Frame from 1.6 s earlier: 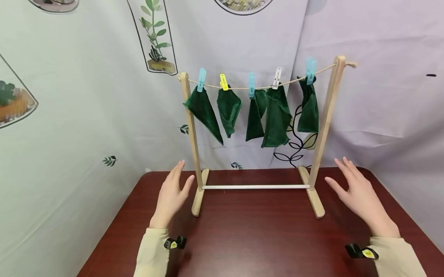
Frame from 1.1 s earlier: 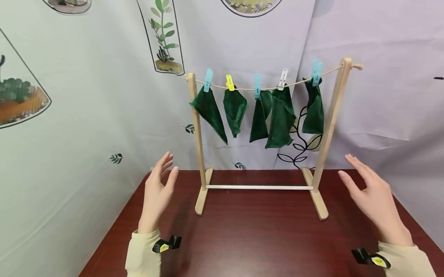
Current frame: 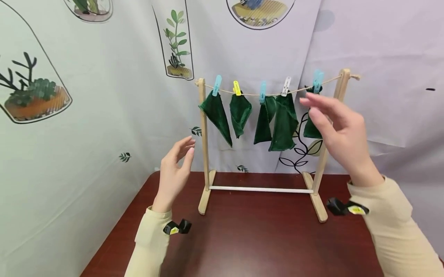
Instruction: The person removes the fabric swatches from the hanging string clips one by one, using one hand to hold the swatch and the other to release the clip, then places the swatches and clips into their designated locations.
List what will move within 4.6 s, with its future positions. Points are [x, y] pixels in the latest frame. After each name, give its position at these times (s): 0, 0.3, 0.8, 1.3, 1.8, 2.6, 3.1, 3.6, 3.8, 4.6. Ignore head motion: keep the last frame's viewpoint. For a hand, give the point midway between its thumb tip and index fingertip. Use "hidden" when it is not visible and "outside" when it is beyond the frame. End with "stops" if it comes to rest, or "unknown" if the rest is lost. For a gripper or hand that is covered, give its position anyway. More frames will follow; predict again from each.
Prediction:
dark green fabric swatch: [216, 114] [216, 114] [216, 114] [216, 114] [218, 114] [217, 117] [215, 125] [216, 133] stops
light blue clothespin: [216, 85] [216, 85] [216, 85] [216, 85] [217, 87] [215, 88] [217, 90] [221, 84] [221, 77] [226, 76]
left hand: [189, 144] [192, 132] [203, 122] [211, 118] [212, 111] [206, 111] [200, 108] [203, 110] stops
right hand: [310, 104] [286, 63] [238, 37] [215, 64] [214, 74] [210, 76] [210, 78] [214, 70] [215, 62] [221, 64]

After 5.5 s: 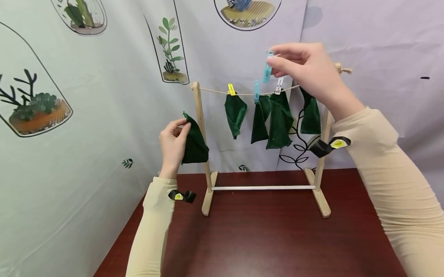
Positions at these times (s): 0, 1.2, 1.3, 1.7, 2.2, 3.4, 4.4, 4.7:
dark green fabric swatch: [195, 142] [183, 159] [182, 162] [181, 171] [181, 179] [191, 187] [197, 195] [200, 196]
light blue clothespin: [268, 69] [343, 95] [346, 100] [354, 116] [355, 136] [346, 161] [338, 186] [337, 193]
left hand: [185, 121] [174, 141] [173, 143] [171, 152] [173, 162] [184, 173] [191, 179] [195, 181]
right hand: [266, 56] [346, 86] [349, 91] [358, 108] [360, 129] [351, 158] [339, 181] [337, 188]

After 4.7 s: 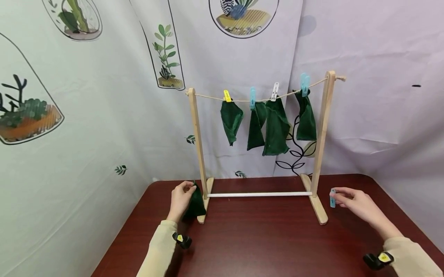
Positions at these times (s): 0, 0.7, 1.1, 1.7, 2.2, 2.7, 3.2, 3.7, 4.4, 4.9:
light blue clothespin: [333, 199] [330, 209] [330, 214] [332, 218] stops
left hand: [191, 188] [198, 195] [198, 198] [198, 200] [198, 200] [197, 200] [196, 200] [193, 200] [187, 195] [186, 186]
right hand: [333, 194] [328, 204] [327, 207] [327, 209] [327, 210] [328, 208] [330, 208] [330, 208] [331, 208] [336, 202]

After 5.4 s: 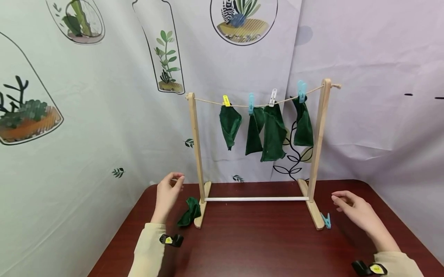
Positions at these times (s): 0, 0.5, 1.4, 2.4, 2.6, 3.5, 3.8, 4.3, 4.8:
left hand: [179, 178] [178, 178] [183, 172] [187, 158] [185, 156] [180, 155] [184, 151] [208, 146] [214, 141]
right hand: [333, 198] [331, 193] [315, 176] [289, 158] [286, 155] [282, 143] [272, 130] [252, 111] [245, 95]

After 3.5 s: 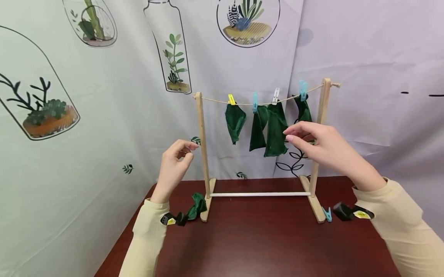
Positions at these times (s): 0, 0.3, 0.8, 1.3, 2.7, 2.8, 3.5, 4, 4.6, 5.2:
dark green fabric swatch: [235, 122] [235, 122] [235, 122] [235, 122] [237, 122] [237, 122] [234, 125] [233, 127] [229, 130] [235, 131]
left hand: [189, 150] [193, 147] [214, 142] [220, 138] [227, 117] [228, 117] [230, 122] [229, 125] [227, 127] [229, 121]
right hand: [285, 138] [275, 127] [256, 109] [250, 94] [230, 96] [230, 96] [225, 93] stops

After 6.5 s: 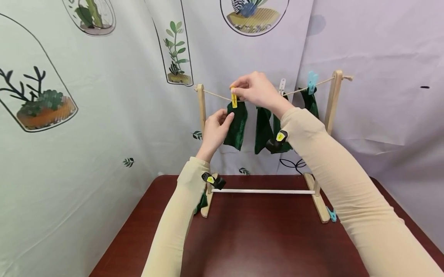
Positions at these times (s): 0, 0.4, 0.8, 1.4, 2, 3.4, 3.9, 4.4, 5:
dark green fabric swatch: [236, 125] [235, 128] [233, 135] [231, 138] [228, 139] [176, 153] [167, 169] [172, 178] [173, 187]
yellow clothespin: [234, 98] [236, 94] [236, 89] [236, 82] [242, 73] [311, 83] [334, 102] [348, 117] [355, 143]
left hand: [231, 114] [230, 116] [229, 120] [227, 122] [224, 125] [171, 135] [163, 153] [168, 163] [170, 173]
right hand: [228, 88] [230, 83] [231, 78] [230, 69] [239, 62] [311, 71] [334, 93] [348, 107] [359, 135]

